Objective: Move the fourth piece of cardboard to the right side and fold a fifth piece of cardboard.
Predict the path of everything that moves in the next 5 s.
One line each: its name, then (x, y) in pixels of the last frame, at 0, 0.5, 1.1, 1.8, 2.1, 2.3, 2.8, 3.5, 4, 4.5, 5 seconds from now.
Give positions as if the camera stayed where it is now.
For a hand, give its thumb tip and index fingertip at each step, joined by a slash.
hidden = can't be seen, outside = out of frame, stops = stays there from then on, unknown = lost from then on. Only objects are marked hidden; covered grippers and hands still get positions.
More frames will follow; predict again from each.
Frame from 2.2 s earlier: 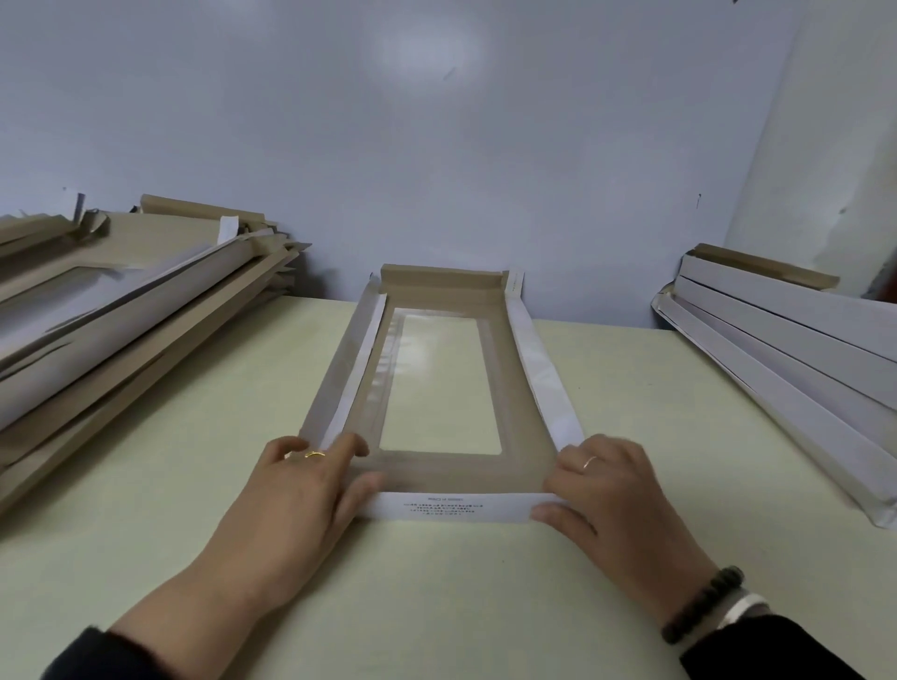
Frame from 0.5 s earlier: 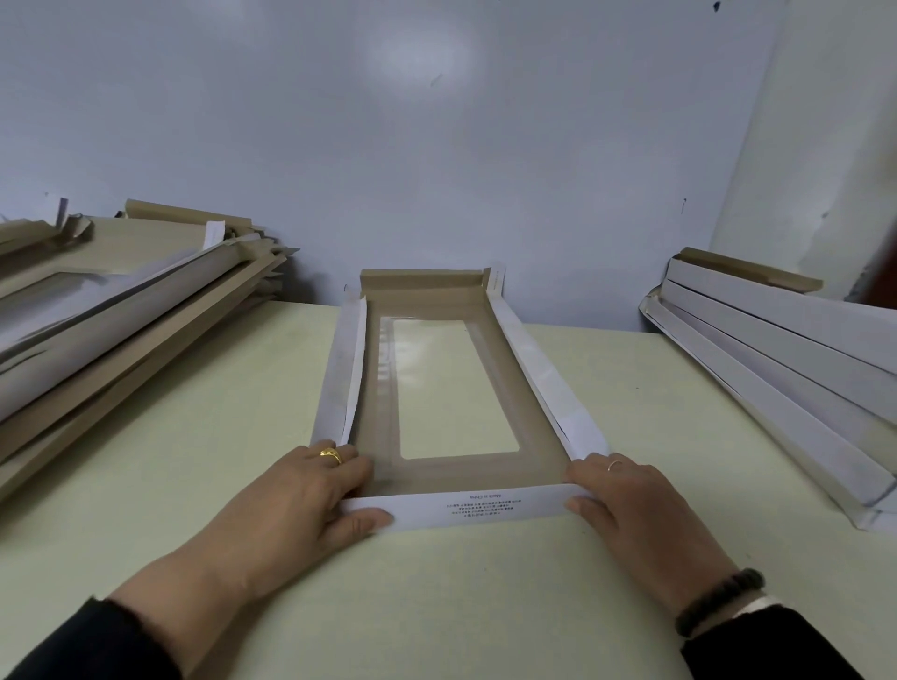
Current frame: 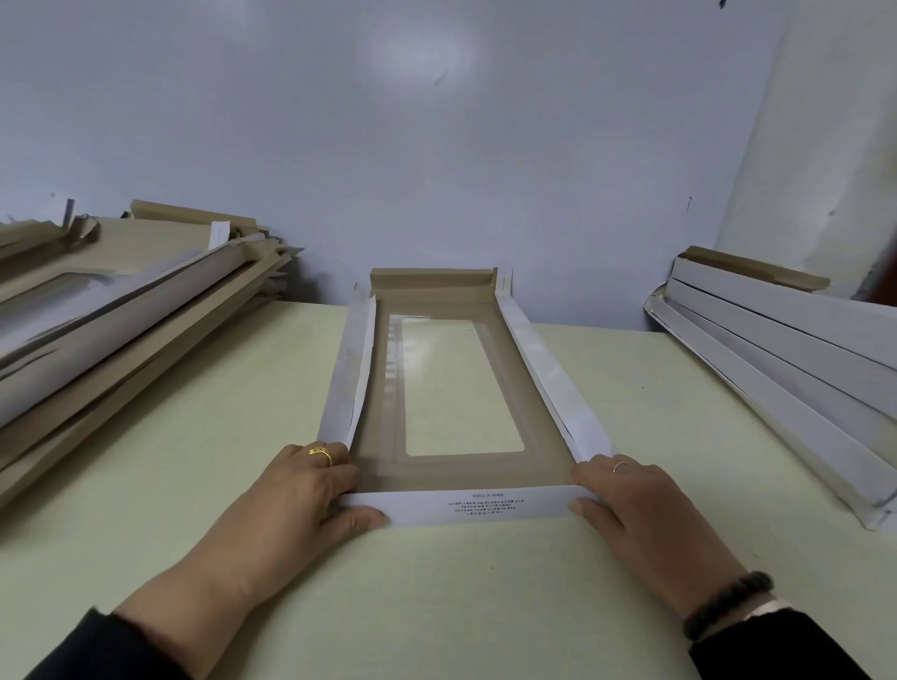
white and brown windowed cardboard box lid: (454, 388) (455, 388) (450, 400) (482, 415) (471, 409) (449, 410) (420, 400) (419, 386) (447, 384) stops
left hand: (380, 519)/(340, 516) (388, 503)/(347, 517) (295, 464)/(345, 456) (293, 475)/(326, 472) (253, 457)/(265, 469) (354, 492)/(390, 427) (349, 463)/(360, 476) (498, 578)/(468, 540) (431, 610)/(453, 499) (370, 483)/(389, 503) (346, 509)/(373, 492)
right hand: (582, 527)/(585, 515) (578, 523)/(585, 515) (542, 534)/(527, 517) (559, 484)/(544, 482) (619, 468)/(633, 482) (529, 470)/(539, 454) (596, 498)/(546, 477) (498, 556)/(470, 554) (478, 589)/(449, 503) (533, 478)/(544, 510) (537, 527)/(500, 494)

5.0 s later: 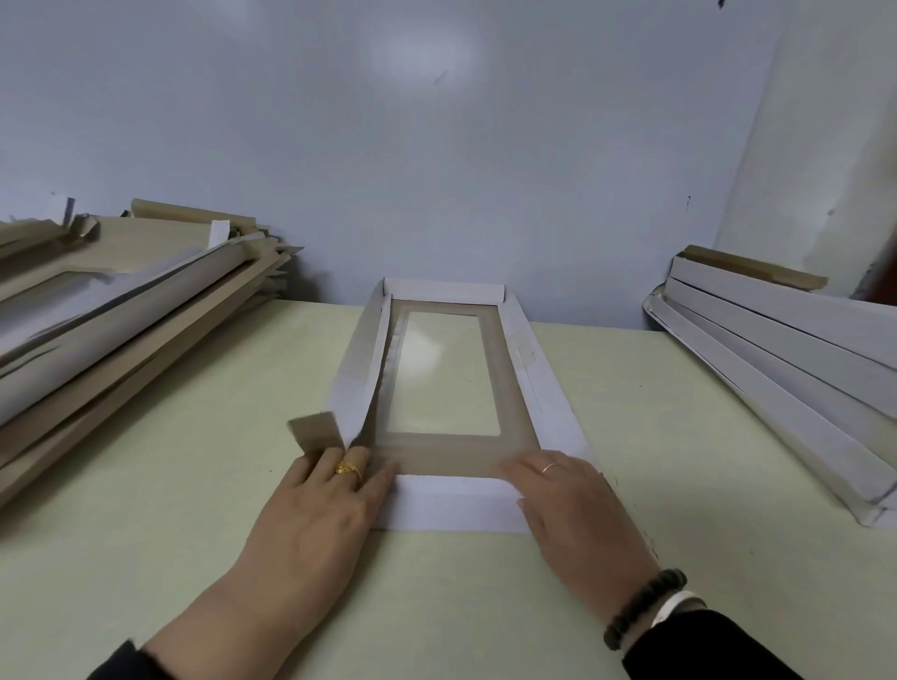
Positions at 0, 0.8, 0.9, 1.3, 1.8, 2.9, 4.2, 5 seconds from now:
left hand: (345, 505)/(372, 489) (382, 486)/(390, 481) (378, 463)/(381, 474) (424, 466)/(412, 407) (418, 465)/(413, 419) (416, 493)/(424, 448) (273, 490)/(291, 486) (306, 472)/(369, 472)
right hand: (535, 524)/(498, 491) (508, 491)/(504, 493) (513, 479)/(517, 497) (513, 445)/(496, 432) (482, 470)/(471, 426) (473, 503)/(490, 499) (517, 565)/(515, 572) (601, 508)/(571, 502)

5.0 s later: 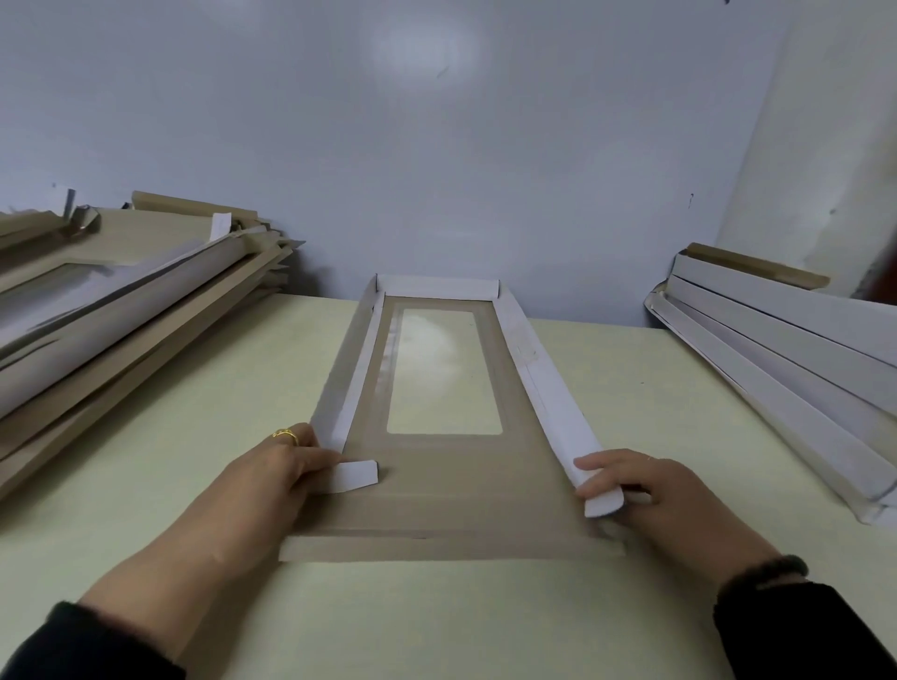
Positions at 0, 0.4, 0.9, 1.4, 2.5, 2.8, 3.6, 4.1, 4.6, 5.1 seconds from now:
white and brown windowed cardboard box lid: (443, 383) (444, 382) (445, 382) (441, 380) (440, 379) (435, 385) (424, 392) (427, 389) (444, 383) (447, 381)
left hand: (309, 466)/(372, 465) (303, 468)/(377, 462) (291, 472)/(345, 468) (321, 516)/(350, 483) (353, 491)/(350, 490) (399, 477)/(341, 516) (431, 539)/(412, 551) (440, 526)/(399, 536) (394, 494)/(375, 502) (378, 500)/(374, 493)
right hand: (603, 503)/(573, 497) (586, 473)/(602, 476) (614, 529)/(555, 469) (569, 484)/(571, 475) (537, 506)/(561, 504) (519, 509)/(555, 524) (485, 536)/(502, 515) (503, 530)/(510, 533) (586, 516)/(584, 503) (568, 469)/(563, 465)

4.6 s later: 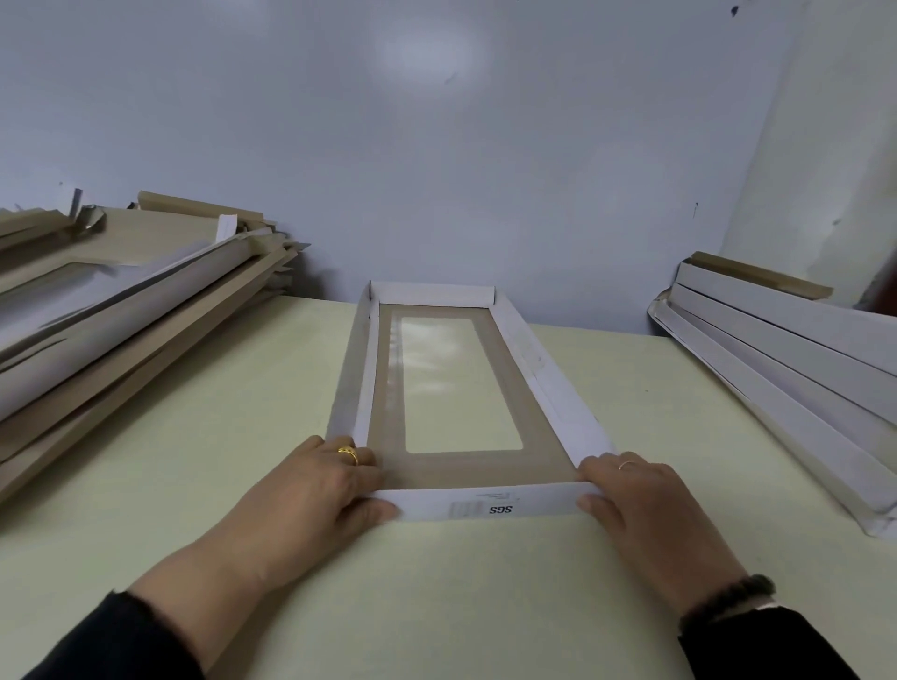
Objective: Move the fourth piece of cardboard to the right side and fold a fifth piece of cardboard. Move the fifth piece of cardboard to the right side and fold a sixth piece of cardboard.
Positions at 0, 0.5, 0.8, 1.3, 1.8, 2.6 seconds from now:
white and brown windowed cardboard box lid: (451, 388) (454, 387) (454, 387) (461, 387) (493, 373) hidden
left hand: (402, 500)/(381, 507) (386, 506)/(380, 498) (387, 507)/(353, 506) (442, 505)/(420, 508) (475, 540)/(472, 472) unknown
right hand: (592, 524)/(591, 511) (575, 477)/(569, 472) (577, 479)/(575, 482) (486, 527)/(475, 486) (547, 455)/(561, 484) unknown

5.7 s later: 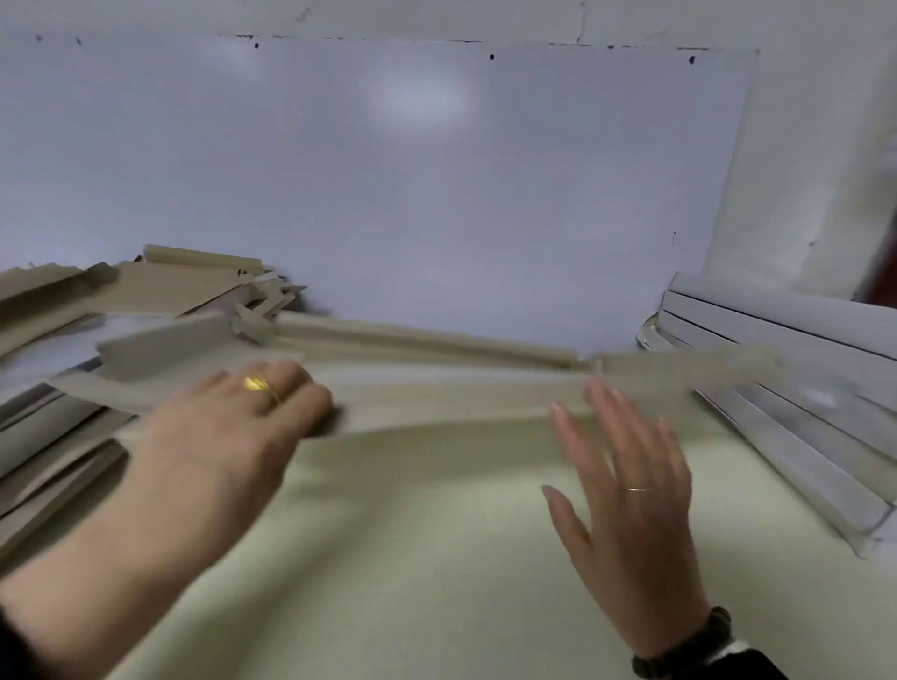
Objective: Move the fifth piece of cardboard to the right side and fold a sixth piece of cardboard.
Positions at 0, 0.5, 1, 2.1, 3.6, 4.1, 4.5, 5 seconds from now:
flat brown windowed cardboard sheet: hidden (467, 433) (460, 425) (447, 445) (447, 454) stops

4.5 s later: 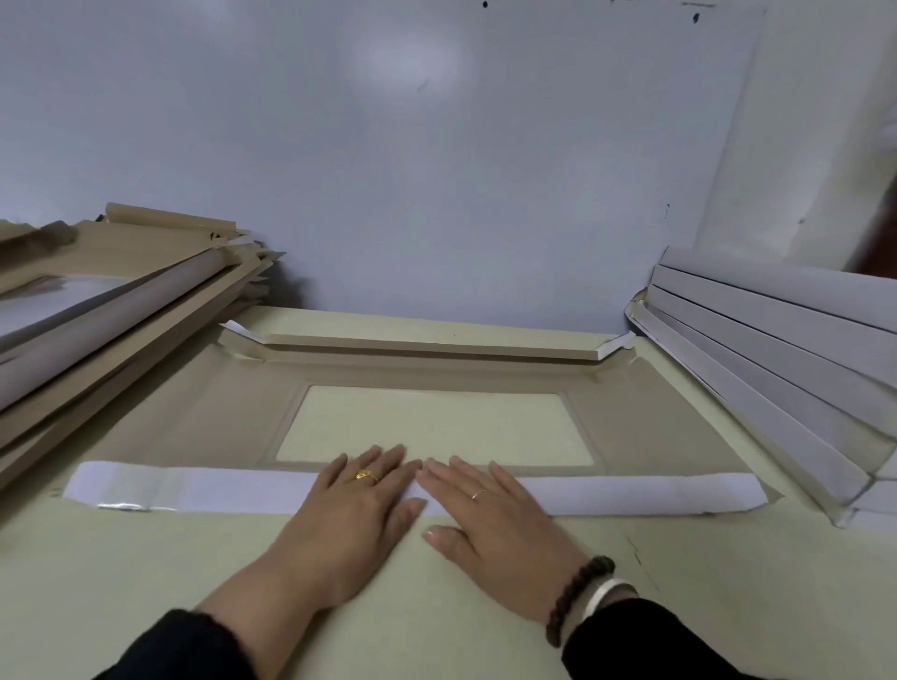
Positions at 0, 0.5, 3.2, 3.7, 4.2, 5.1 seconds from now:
flat brown windowed cardboard sheet: (435, 426) (434, 427) (349, 518) (445, 400) (402, 405) (406, 410)
left hand: (417, 484)/(423, 433) (258, 455)/(252, 419) unknown
right hand: (421, 514)/(412, 452) (601, 469)/(605, 431) (592, 528)/(570, 516) (507, 530)/(476, 511) (449, 550)/(433, 507) (641, 497)/(654, 519)

